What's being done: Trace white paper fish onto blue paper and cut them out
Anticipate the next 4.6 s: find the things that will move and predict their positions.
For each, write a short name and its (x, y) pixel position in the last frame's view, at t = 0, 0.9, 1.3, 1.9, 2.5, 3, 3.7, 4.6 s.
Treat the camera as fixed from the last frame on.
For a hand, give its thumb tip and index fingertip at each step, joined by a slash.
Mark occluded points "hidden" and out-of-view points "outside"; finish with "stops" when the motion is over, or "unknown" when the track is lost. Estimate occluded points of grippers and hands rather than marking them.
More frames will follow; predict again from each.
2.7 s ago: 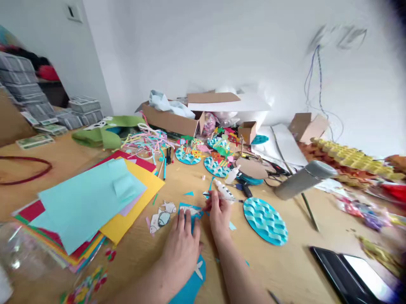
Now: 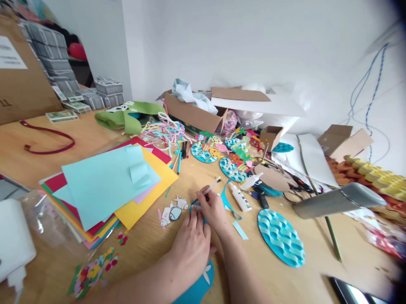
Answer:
slim pen: (207, 190) (208, 191) (208, 192) (213, 193) (215, 192) (216, 193) (219, 193) (225, 203)
left hand: (214, 244)/(205, 222) (212, 242)/(204, 223) (213, 242)/(203, 226) (208, 240)/(204, 228) (209, 237)/(204, 227) (209, 236)/(204, 225) (208, 235)/(205, 225) (206, 234)/(205, 229)
right hand: (199, 191)/(198, 199) (201, 191)/(201, 198) (203, 191)/(203, 198) (208, 192)/(209, 198) (209, 198)/(209, 198) (211, 197)/(211, 198) (213, 196)/(211, 198) (215, 200)/(213, 207)

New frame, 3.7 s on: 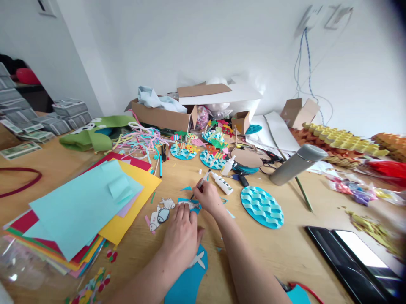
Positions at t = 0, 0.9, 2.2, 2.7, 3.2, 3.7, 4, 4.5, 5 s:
slim pen: (201, 185) (207, 193) (207, 197) (203, 197) (205, 196) (207, 195) (210, 194) stops
left hand: (197, 226)/(194, 218) (196, 225)/(194, 221) (195, 227)/(193, 222) (194, 227)/(194, 217) (196, 226)/(194, 221) (195, 225)/(192, 209) stops
right hand: (196, 189)/(195, 192) (198, 192)/(198, 199) (198, 193)/(198, 201) (195, 195)/(196, 203) (197, 194)/(196, 202) (199, 194)/(199, 201) (201, 194)/(200, 201) (204, 194)/(203, 200) (206, 195)/(205, 199)

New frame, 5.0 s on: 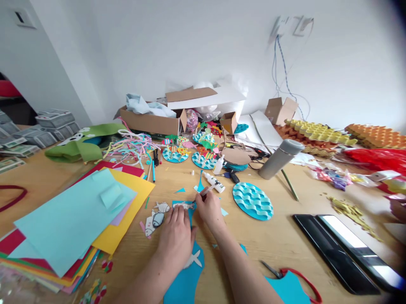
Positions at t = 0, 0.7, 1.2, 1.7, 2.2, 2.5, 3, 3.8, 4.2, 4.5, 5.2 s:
slim pen: (205, 193) (205, 194) (205, 194) (207, 195) (206, 196) (205, 196) (204, 196) (199, 198) stops
left hand: (191, 225)/(187, 210) (190, 225)/(187, 210) (191, 225)/(187, 210) (192, 223)/(190, 210) (192, 223)/(190, 210) (192, 223)/(190, 209) (192, 223)/(190, 210) (170, 217)/(181, 204) (171, 216)/(181, 205) (172, 215)/(182, 206) (174, 215)/(184, 210)
right hand: (200, 195)/(199, 199) (202, 195)/(201, 200) (201, 196)/(201, 200) (200, 197)/(201, 201) (200, 198)/(199, 202) (199, 199)/(198, 202) (199, 200)/(198, 203) (190, 203)/(191, 207) (188, 204)/(190, 209) (187, 205)/(189, 210) (192, 204)/(194, 208)

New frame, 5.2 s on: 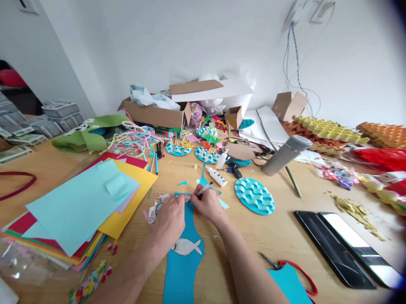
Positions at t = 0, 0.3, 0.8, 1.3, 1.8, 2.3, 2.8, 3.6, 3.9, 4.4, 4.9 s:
slim pen: (202, 191) (203, 190) (204, 189) (205, 189) (206, 188) (207, 188) stops
left hand: (176, 206)/(186, 202) (178, 206)/(188, 201) (180, 207)/(190, 200) (183, 208)/(191, 200) (184, 208)/(192, 199) (185, 211)/(194, 199) stops
right hand: (194, 196)/(196, 200) (196, 195)/(197, 198) (197, 193)/(199, 197) (198, 194)/(199, 197) (200, 194)/(200, 198) (201, 195)/(201, 198) stops

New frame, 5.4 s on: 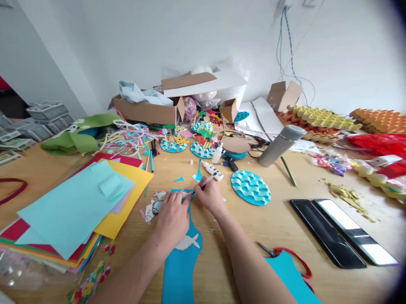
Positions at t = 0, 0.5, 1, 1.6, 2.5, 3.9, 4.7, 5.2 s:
slim pen: (206, 182) (205, 183) (200, 182) (183, 172) (180, 177) (178, 179) stops
left hand: (185, 208)/(192, 196) (184, 208)/(192, 196) (186, 211)/(189, 193) (185, 215)/(187, 199) (190, 220)/(189, 217) stops
right hand: (199, 187)/(200, 190) (198, 187)/(199, 190) (191, 180)/(195, 183) (176, 171)/(180, 176) (172, 182)/(176, 189) (171, 185)/(173, 190) (172, 186)/(174, 193) (174, 187)/(174, 193)

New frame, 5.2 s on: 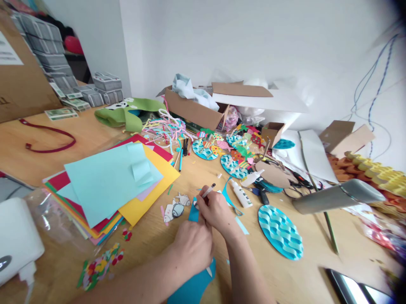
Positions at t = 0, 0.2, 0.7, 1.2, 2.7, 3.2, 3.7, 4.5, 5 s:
slim pen: (207, 192) (207, 192) (213, 191) (254, 196) (218, 223) (216, 223) (218, 222) (220, 223) (221, 223)
small white paper fish template: (198, 204) (198, 204) (198, 204) (208, 209) hidden hidden hidden hidden hidden
left hand: (208, 240)/(206, 232) (208, 240)/(206, 231) (207, 240)/(207, 220) (192, 215)/(199, 205) unknown
right hand: (200, 197)/(199, 203) (201, 198)/(199, 203) (203, 192)/(204, 200) (242, 192)/(242, 197) (208, 217)/(204, 220) (207, 217)/(203, 217) (210, 218)/(207, 223) (210, 217)/(208, 222) (213, 217)/(211, 223)

